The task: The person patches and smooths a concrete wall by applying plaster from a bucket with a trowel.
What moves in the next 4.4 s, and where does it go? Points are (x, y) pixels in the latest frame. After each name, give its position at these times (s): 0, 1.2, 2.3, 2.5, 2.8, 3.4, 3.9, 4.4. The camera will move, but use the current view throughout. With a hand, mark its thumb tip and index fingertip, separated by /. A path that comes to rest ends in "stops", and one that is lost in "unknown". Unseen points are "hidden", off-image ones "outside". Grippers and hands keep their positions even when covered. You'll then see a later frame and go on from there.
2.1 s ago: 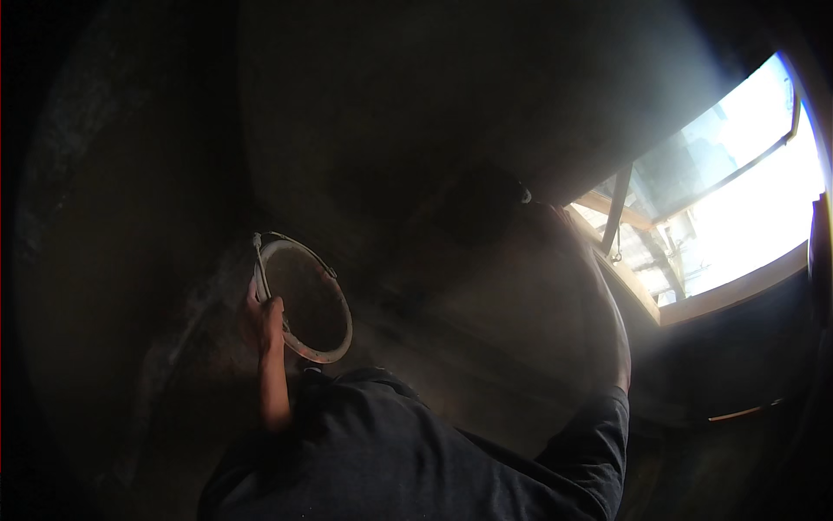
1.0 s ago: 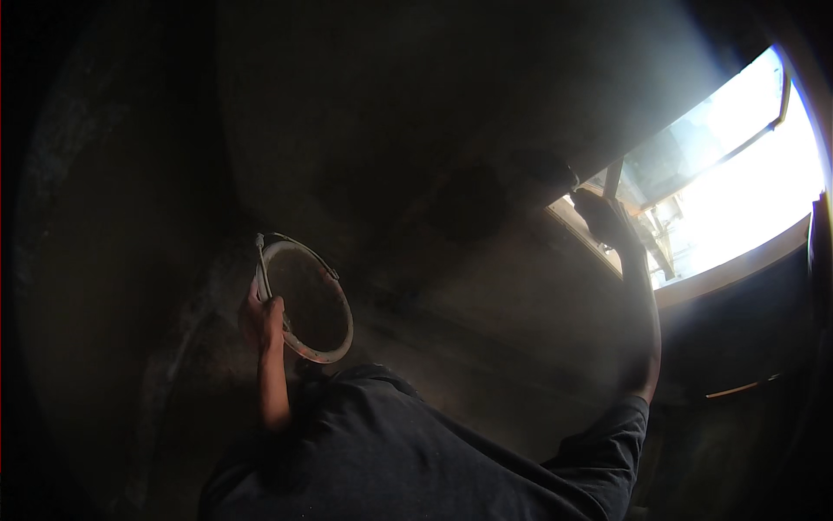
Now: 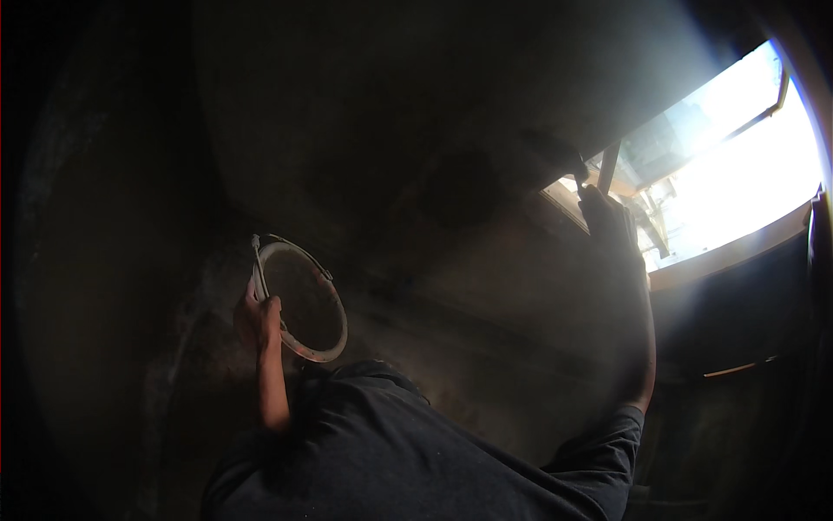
plaster-coated bucket: (301, 300) (323, 311) (364, 312) (365, 310) (362, 309) (367, 308) (317, 277) (237, 333)
metal plastering trowel: (566, 160) (451, 295) (373, 303) (364, 291) (346, 304) (328, 300) (351, 264) (395, 289)
left hand: (273, 301)/(256, 276) (280, 304)/(285, 257) (310, 312)/(319, 246) (312, 312)/(322, 248) (311, 310)/(322, 244) (313, 323)/(317, 251) (269, 302)/(251, 245) (206, 340)/(184, 308)
right hand: (585, 209)/(587, 199) (449, 338)/(462, 332) (410, 328)/(407, 313) (397, 308)/(398, 297) (385, 317)/(381, 307) (374, 313)/(360, 299) (394, 308)/(397, 284) (413, 330)/(418, 313)

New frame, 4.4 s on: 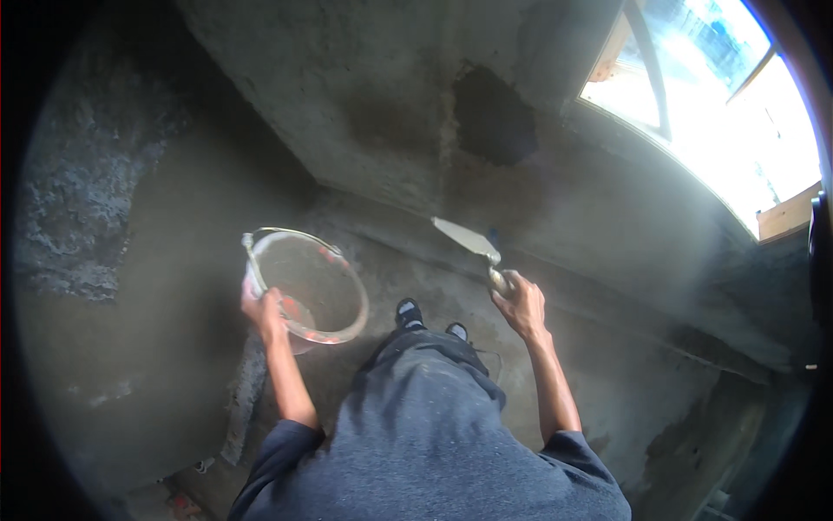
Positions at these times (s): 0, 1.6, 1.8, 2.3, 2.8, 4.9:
plaster-coated bucket: (307, 288) (282, 292) (280, 297) stops
metal plastering trowel: (478, 247) (521, 195) (511, 185) (530, 188) (509, 175) (499, 155)
left hand: (274, 292)/(257, 264) (242, 316)/(222, 295) (242, 315)/(225, 294) (242, 326)/(224, 305) (241, 316)/(225, 298) (251, 318)/(236, 307)
right hand: (495, 295)/(503, 276) (532, 228)/(538, 220) (521, 212)/(529, 204) (536, 216)/(544, 212) (518, 198)/(527, 195) (513, 177)/(517, 168)

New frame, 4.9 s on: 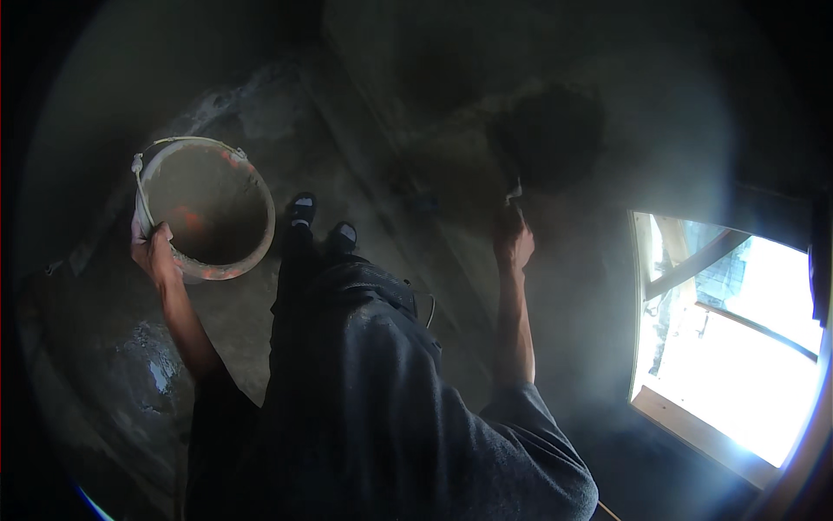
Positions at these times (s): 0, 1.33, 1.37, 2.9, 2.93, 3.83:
metal plastering trowel: (510, 180) (561, 165) (555, 166) (547, 195) (552, 195) (442, 199)
left hand: (161, 225)/(148, 202) (167, 223)/(151, 206) (168, 223)/(153, 206) (163, 208)/(153, 179) stops
right hand: (504, 211)/(514, 204) (546, 212)/(544, 209) (541, 211)/(539, 209) (554, 225)/(558, 221) (557, 224)/(562, 218) (433, 215)/(442, 219)

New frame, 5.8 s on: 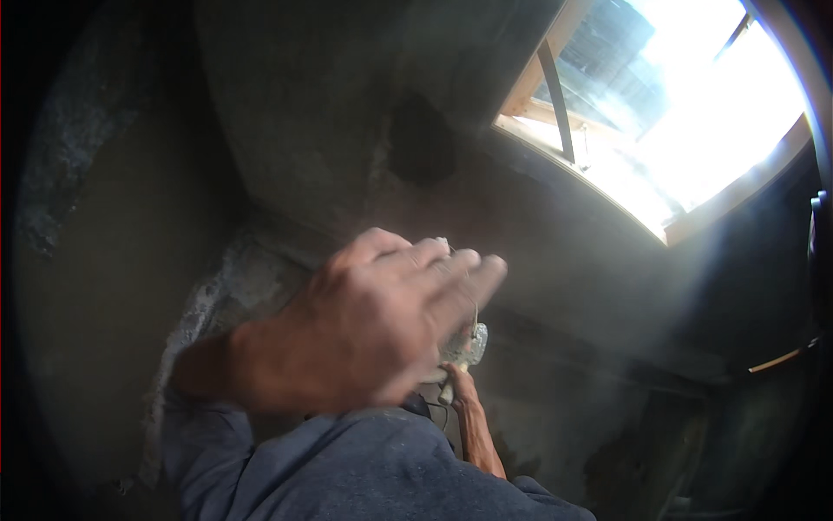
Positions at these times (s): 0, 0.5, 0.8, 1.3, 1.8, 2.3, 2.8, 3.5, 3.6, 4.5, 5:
plaster-coated bucket: (456, 341) (432, 330) (431, 297) (396, 292) (392, 279) (382, 269) (380, 264) (380, 273) (380, 272) (369, 261) (365, 254)
metal plastering trowel: (471, 350) (480, 371) (480, 360) (479, 337) (474, 334) (474, 334) (379, 321) (388, 269) (383, 269) (360, 283) (361, 284)
left hand: (441, 319)/(498, 263) (559, 409)/(571, 361) (539, 336)/(578, 292) (352, 272)/(349, 242) (341, 264)/(353, 247) (337, 254)/(344, 244) (330, 253)/(334, 241) (322, 253)/(328, 240) (322, 251)/(330, 238) (326, 251)/(340, 230) (323, 247)/(340, 224)
right hand: (445, 364)/(443, 365) (455, 379)/(453, 381) (455, 377)/(455, 378) (425, 356)/(436, 349) (438, 341)/(435, 352) (444, 370)/(462, 369) (392, 365)/(398, 345) (387, 303)/(400, 297) (384, 301)/(396, 295) (373, 317)/(375, 300) (375, 318)/(378, 300)

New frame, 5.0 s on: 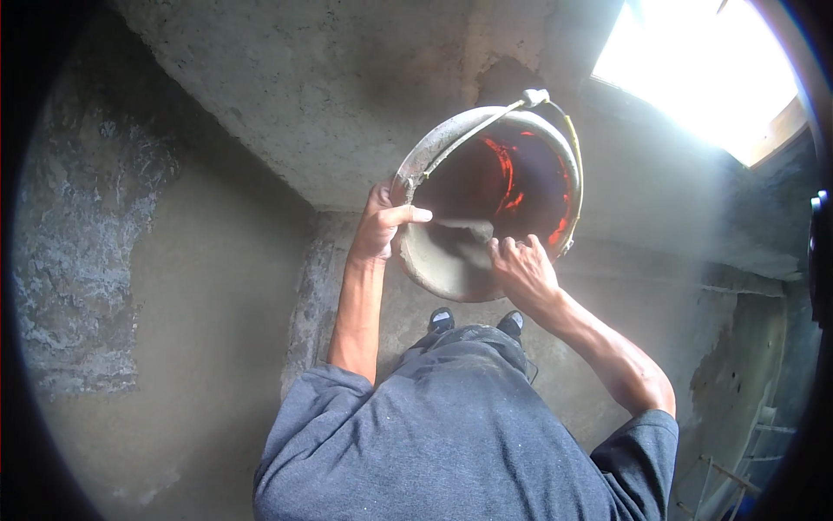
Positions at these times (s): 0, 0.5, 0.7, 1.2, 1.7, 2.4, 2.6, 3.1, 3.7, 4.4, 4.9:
plaster-coated bucket: (485, 203) (481, 200) (481, 203) (482, 197) (485, 193) (482, 193) (484, 192) (484, 188) (480, 176) (493, 159) (487, 164)
metal plastering trowel: (471, 231) (479, 226) (517, 177) (518, 178) (519, 171) (486, 210) (513, 166) (509, 176) (501, 195) (531, 140) (532, 150)
left hand: (423, 217)/(430, 174) (420, 212)/(429, 165) (418, 215)/(426, 167) (420, 210)/(426, 161) (417, 207)/(425, 161) (414, 205)/(426, 160) (417, 205)/(431, 162) (417, 200)/(431, 161) (414, 188)/(427, 145) (435, 180)/(450, 128) (438, 180)/(452, 126)
right hand: (507, 265)/(501, 242) (516, 255)/(508, 232) (537, 210)/(535, 191) (534, 218)/(534, 205) (535, 210)/(534, 192) (518, 247)/(512, 218) (527, 202)/(523, 181) (530, 220)/(525, 192) (533, 234)/(529, 209) (544, 182)/(547, 165) (550, 199)/(549, 188)

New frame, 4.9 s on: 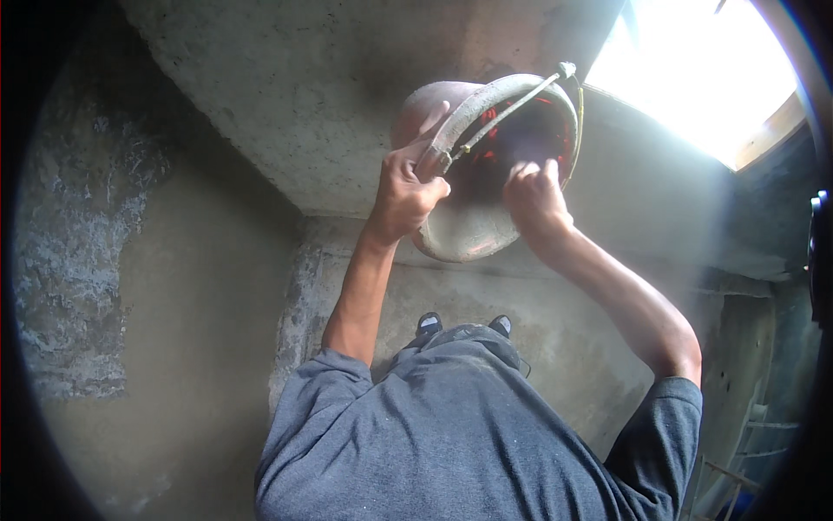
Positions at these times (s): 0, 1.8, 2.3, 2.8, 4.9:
plaster-coated bucket: (487, 165) (421, 127) (411, 150) (373, 237) (352, 283)
metal plastering trowel: (517, 156) (531, 200) (469, 254) (515, 245) (518, 180)
left hand: (444, 179)/(456, 133) (380, 162)/(378, 142) (400, 184)/(400, 175) (348, 253)/(340, 236) (327, 312)/(313, 303)
right hand: (533, 199)/(532, 190) (574, 249)/(568, 223) (514, 293)/(503, 268) (511, 301)/(526, 281) (532, 196)/(532, 191)

